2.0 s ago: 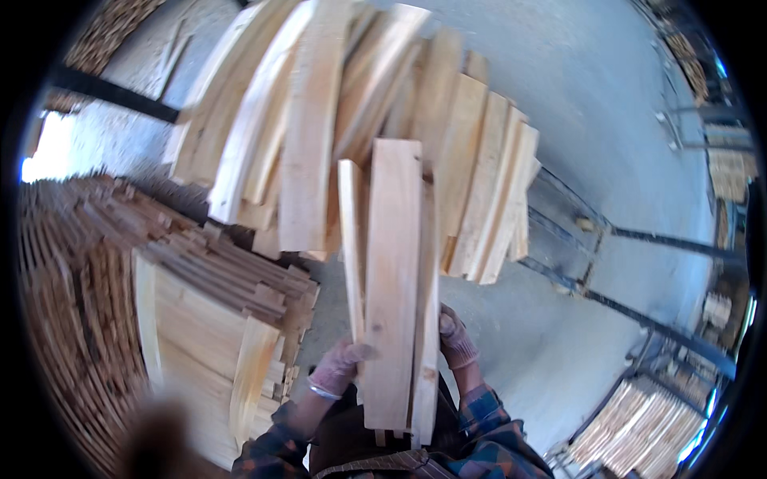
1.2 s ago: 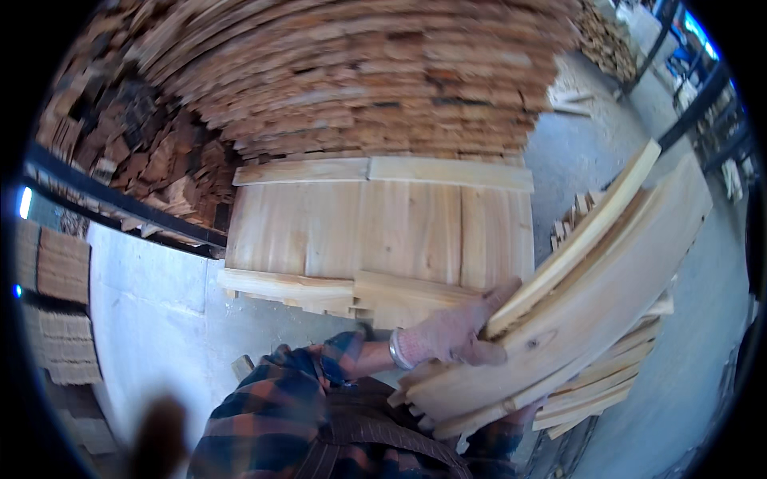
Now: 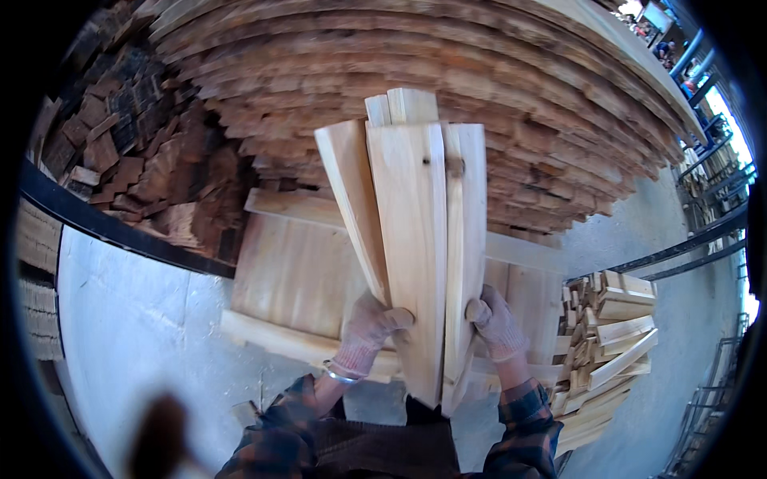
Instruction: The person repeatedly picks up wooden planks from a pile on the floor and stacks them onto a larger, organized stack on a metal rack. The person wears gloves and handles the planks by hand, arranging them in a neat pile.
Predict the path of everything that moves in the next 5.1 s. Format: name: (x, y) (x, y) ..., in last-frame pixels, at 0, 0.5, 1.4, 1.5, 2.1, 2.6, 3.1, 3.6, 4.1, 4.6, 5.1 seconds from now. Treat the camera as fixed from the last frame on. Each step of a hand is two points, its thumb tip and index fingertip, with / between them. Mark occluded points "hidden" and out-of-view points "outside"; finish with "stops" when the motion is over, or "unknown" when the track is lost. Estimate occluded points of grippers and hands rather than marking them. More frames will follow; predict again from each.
bundle of pale wooden planks: (416, 245) (320, 289) (335, 290) (336, 290) (321, 289) (328, 293) (334, 294) (339, 295) (305, 292) (313, 291) (323, 288)
whitish wooden plank: hidden hidden hidden hidden hidden hidden hidden (307, 285) (265, 287) (270, 289) (273, 287)
left hand: (412, 311)/(396, 287) (293, 286)/(286, 274) (288, 303)/(272, 284) (294, 302)/(277, 280) (248, 291)/(250, 277) (274, 296)/(259, 271) (325, 314)/(303, 284) (303, 309)/(284, 279) (258, 305)/(252, 285) (245, 285)/(247, 281) (267, 290)/(258, 279)
right hand: (457, 311)/(452, 289) (352, 297)/(353, 292) (342, 310)/(371, 270) (350, 313)/(377, 273) (360, 313)/(384, 284) (349, 311)/(381, 283) (352, 320)/(385, 287) (412, 319)/(436, 281) (343, 314)/(372, 283) (367, 305)/(398, 275) (392, 300)/(409, 284)

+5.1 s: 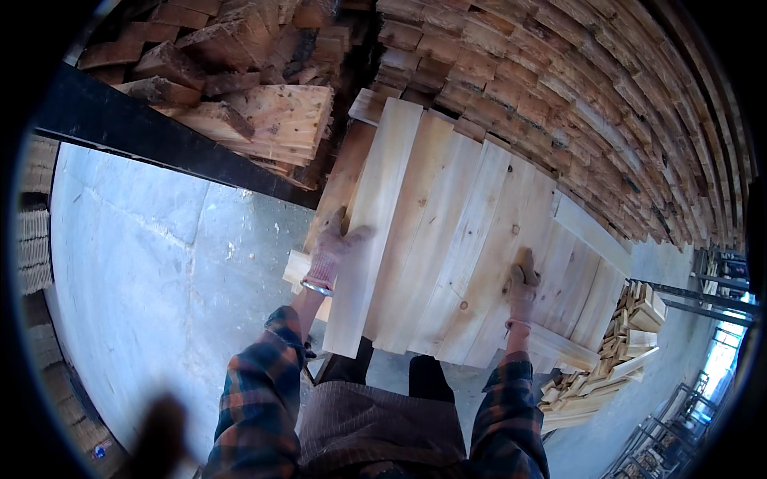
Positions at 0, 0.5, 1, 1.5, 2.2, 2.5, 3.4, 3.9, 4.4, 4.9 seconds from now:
bundle of pale wooden planks: (437, 237) (411, 216) (430, 216) (436, 215) (458, 229) stops
bundle of pale wooden planks: (633, 357) (633, 357) (633, 357) (633, 357) (633, 357) (633, 357) (640, 352) (633, 375) (635, 374) (623, 389)
whitish wooden plank: (369, 225) (327, 202) (346, 184) (343, 187) hidden hidden hidden hidden hidden hidden
left hand: (367, 230)/(343, 209) (315, 195)/(322, 190) (318, 209)/(318, 202) (302, 204)/(302, 211) (449, 339)/(446, 325) (548, 350)/(544, 336) (620, 321)/(609, 316) (611, 381)/(609, 371) (613, 380)/(608, 371) (605, 388)/(600, 374)
right hand: (512, 269)/(528, 254) (499, 253)/(510, 234) (491, 255)/(512, 244) (488, 256)/(507, 248) (517, 352)/(529, 336) (522, 406)/(521, 402) (611, 360)/(610, 365) (605, 392)/(600, 392) (622, 390)/(611, 385) (611, 402)/(599, 389)

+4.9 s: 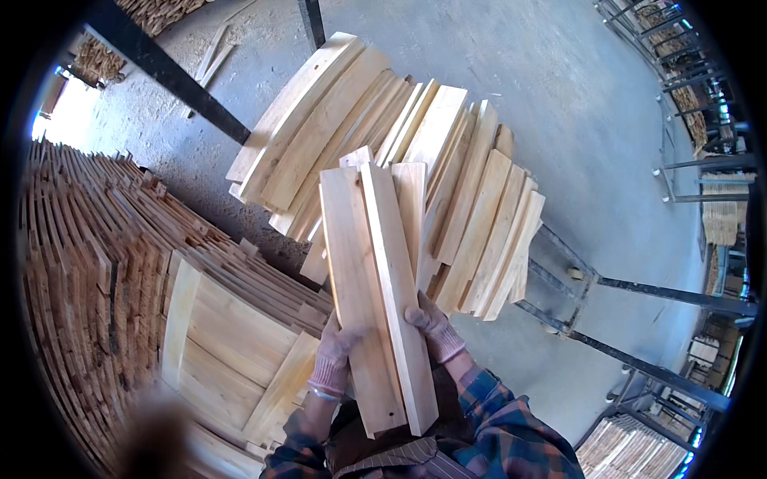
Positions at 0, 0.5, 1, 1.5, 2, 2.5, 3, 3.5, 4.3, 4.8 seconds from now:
bundle of pale wooden planks: (378, 293) (134, 358) (182, 380) (160, 411) (209, 388) (215, 385) (210, 389) (215, 381) (218, 390) (220, 405)
yellowish wooden plank: hidden hidden hidden hidden (203, 394) (216, 392) (211, 397) (211, 446) (205, 456) (205, 456)
left hand: (364, 330)/(353, 306) (219, 444)/(179, 408) (212, 416)/(200, 402) (185, 432)/(181, 419) (230, 404)/(216, 408) (227, 392)/(216, 393) (222, 402)/(221, 394) (224, 460)/(215, 463) (227, 408)/(207, 415) (228, 422)/(213, 425)
right hand: (408, 312)/(399, 289) (243, 454)/(222, 378) (237, 383)/(228, 373) (192, 411)/(190, 389) (237, 387)/(218, 348) (231, 380)/(228, 336) (226, 384)/(219, 343) (262, 315)/(258, 288) (235, 368)/(230, 346) (236, 383)/(233, 363)

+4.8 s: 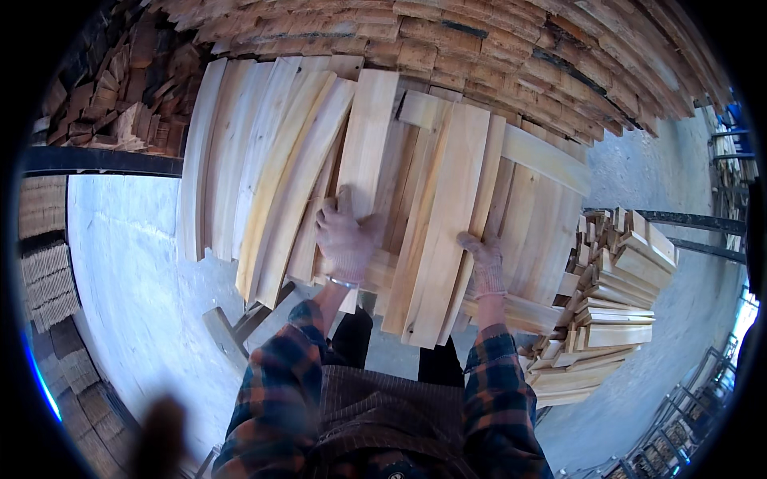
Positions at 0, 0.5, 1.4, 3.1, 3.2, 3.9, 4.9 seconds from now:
bundle of pale wooden planks: (431, 218) (418, 212) (392, 196) (417, 203) (422, 203) (420, 189) (420, 189)
yellowish wooden plank: (272, 180) (272, 180) (272, 180) (272, 180) (272, 180) (368, 229) (493, 224)
cream wooden plank: (300, 186) (300, 186) (300, 186) (300, 186) (300, 186) (392, 204) (455, 216)
left hand: (374, 217)/(351, 188) (353, 207)/(342, 177) (342, 303)/(351, 307) (262, 297)/(281, 288) (253, 292)/(273, 282) (393, 349)/(387, 333) (388, 270)/(372, 243)
right hand: (462, 235)/(472, 219) (433, 237)/(468, 215) (406, 224)/(447, 189) (463, 222)/(487, 197) (468, 221)/(491, 196) (391, 253)/(405, 212) (474, 253)/(512, 220)

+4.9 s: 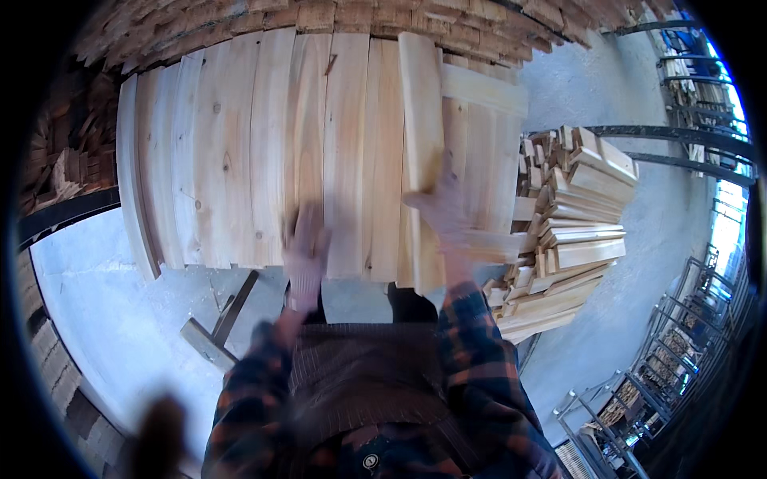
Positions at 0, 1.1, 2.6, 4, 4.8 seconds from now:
yellowish wooden plank: (424, 162) (286, 146) (201, 139) (201, 139) (248, 146)
pale yellow wooden plank: hidden (139, 157) (189, 241) (190, 235) (213, 236)
whitish wooden plank: (132, 180) (133, 158) (189, 77) (201, 61) (215, 66)
left hand: (329, 233)/(307, 210) (159, 217)/(128, 209) (207, 204)/(185, 184) stops
right hand: (413, 195)/(448, 154) (342, 203)/(340, 141) (213, 95)/(187, 70) (217, 77)/(208, 57) (277, 171)/(262, 128)

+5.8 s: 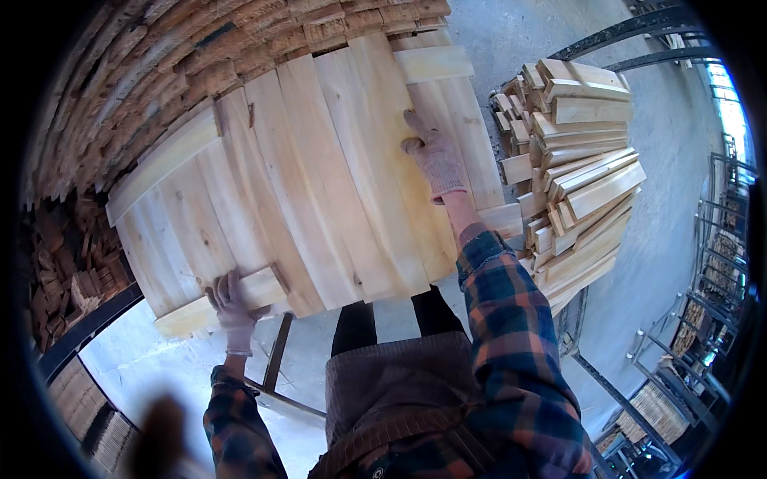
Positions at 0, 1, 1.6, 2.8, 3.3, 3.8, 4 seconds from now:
bundle of pale wooden planks: (599, 186) (599, 186) (603, 179) (592, 240) (624, 165) (398, 113) (325, 113)
pale yellow wooden plank: (222, 304) hidden hidden hidden (208, 316) stops
left hand: (272, 305)/(233, 271) (443, 210)/(429, 173) (536, 168)/(521, 165) (571, 254)/(557, 238) (571, 286)/(558, 195) (394, 234)/(325, 190) (366, 243)/(286, 197)
right hand: (406, 143)/(409, 119) (504, 258)/(505, 250) (547, 198)/(553, 206) (580, 270)/(556, 262) (593, 265)/(590, 234) (418, 243)/(438, 164) (394, 248)/(403, 157)

